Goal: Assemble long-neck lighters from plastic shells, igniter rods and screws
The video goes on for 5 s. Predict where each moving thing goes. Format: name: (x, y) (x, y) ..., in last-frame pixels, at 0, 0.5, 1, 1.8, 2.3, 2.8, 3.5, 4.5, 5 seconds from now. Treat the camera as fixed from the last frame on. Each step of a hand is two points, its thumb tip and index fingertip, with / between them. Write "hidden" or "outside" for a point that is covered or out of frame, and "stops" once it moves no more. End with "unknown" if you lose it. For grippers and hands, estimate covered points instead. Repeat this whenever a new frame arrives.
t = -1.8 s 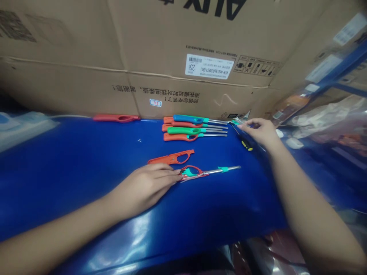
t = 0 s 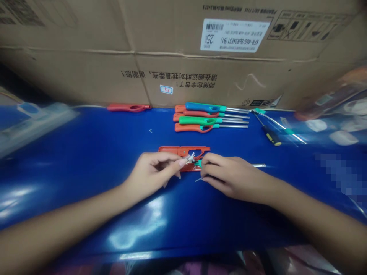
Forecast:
small white and metal valve piece: (191, 159) (194, 168) (194, 167) (194, 168) stops
left hand: (186, 163)/(186, 168) (189, 171)/(191, 171) (189, 170)/(191, 173) stops
right hand: (206, 179)/(204, 180) (202, 168)/(201, 169) (203, 167)/(203, 169) (202, 168)/(204, 170) stops

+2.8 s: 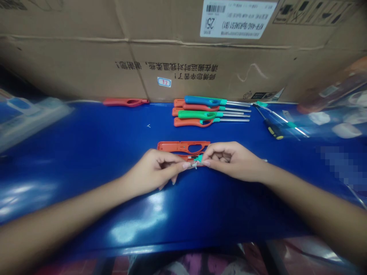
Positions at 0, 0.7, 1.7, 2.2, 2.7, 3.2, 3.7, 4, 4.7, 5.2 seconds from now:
left hand: (189, 166)/(192, 168) (190, 167)/(192, 169) (190, 168)/(193, 171) (190, 167)/(193, 169) (191, 167)/(194, 169) (191, 166)/(194, 170) (192, 167)/(195, 170) (192, 167)/(195, 170) (192, 164)/(187, 179) (192, 165)/(187, 180)

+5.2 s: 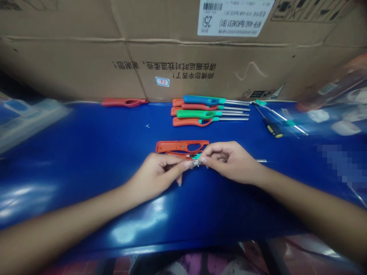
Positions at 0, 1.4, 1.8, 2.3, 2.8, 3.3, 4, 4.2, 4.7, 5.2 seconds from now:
small white and metal valve piece: (196, 163) (189, 161) (188, 160) (189, 159) (190, 161) (190, 161) (195, 161) stops
left hand: (191, 164)/(187, 180) (182, 162)/(187, 161) (183, 161)/(184, 159) (181, 162)/(184, 159) (181, 164)/(186, 159) (181, 164)/(185, 160) (179, 169)/(187, 161) (179, 169)/(188, 161) (182, 166)/(188, 154) (184, 164)/(192, 158)
right hand: (197, 164)/(202, 164) (206, 162)/(198, 158) (205, 168)/(191, 160) (206, 166)/(192, 156) (206, 168)/(192, 160) (206, 168)/(193, 159) (203, 162)/(200, 165) (203, 163)/(200, 164) (202, 160)/(203, 162) (202, 157)/(202, 161)

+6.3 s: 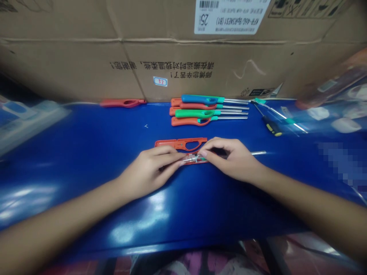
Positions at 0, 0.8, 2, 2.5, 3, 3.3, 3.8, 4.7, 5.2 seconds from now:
left hand: (181, 165)/(190, 157) (178, 163)/(185, 161) (175, 163)/(182, 160) (180, 169)/(192, 162) (180, 168)/(193, 161) (183, 168)/(193, 160) (184, 170)/(194, 163) (182, 170)/(195, 161) (179, 170)/(197, 163)
right hand: (202, 152)/(200, 155) (205, 165)/(192, 160) (210, 163)/(197, 154) (208, 163)/(208, 162) (209, 162)/(206, 163) (202, 166)/(194, 162) (200, 165)/(195, 163) (210, 167)/(195, 159) (212, 163)/(207, 164)

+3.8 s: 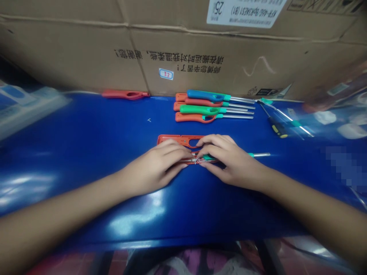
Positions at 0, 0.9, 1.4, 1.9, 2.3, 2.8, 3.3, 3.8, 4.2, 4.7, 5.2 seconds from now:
orange plastic shell half: (183, 141) (183, 141) (183, 141) (183, 141) (183, 141) (183, 141) (191, 138) (199, 131) (197, 141) (194, 154) (192, 153)
left hand: (187, 167)/(198, 160) (186, 166)/(199, 158) (182, 166)/(201, 161) (182, 166)/(203, 161) (182, 165)/(203, 160) (181, 165)/(203, 160) (181, 164)/(198, 159) (175, 148)/(186, 137) (177, 151)/(187, 136) (179, 164)/(183, 153) (179, 162)/(182, 153)
right hand: (204, 163)/(198, 160) (214, 165)/(199, 157) (216, 161)/(211, 162) (213, 159)/(211, 160) (219, 159)/(214, 159) (219, 157)/(217, 158) (223, 150)/(202, 145) (218, 141)/(219, 142) (218, 142)/(218, 138) (208, 160)/(200, 145) (205, 161)/(201, 150)

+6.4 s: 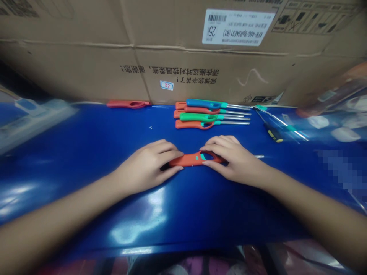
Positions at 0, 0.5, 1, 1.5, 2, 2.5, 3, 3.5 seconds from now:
orange lighter body with metal neck: (196, 160) (196, 159) (196, 160) (199, 162) (198, 168) (197, 158) (194, 146) (194, 149)
orange plastic shell half: (193, 159) (193, 158) (194, 158) (197, 161) (195, 168) (195, 158) (191, 146) (191, 149)
left hand: (180, 167)/(183, 158) (182, 167)/(184, 156) (183, 167)/(188, 159) (188, 156)/(193, 154) (193, 179)/(205, 169) (187, 169)/(193, 160) (178, 155)/(183, 147) (179, 157)/(186, 147)
right hand: (204, 163)/(200, 154) (206, 165)/(201, 154) (208, 163)/(206, 160) (207, 172)/(203, 155) (208, 172)/(201, 167) (217, 158)/(212, 158) (227, 145)/(225, 139) (221, 148)/(218, 145)

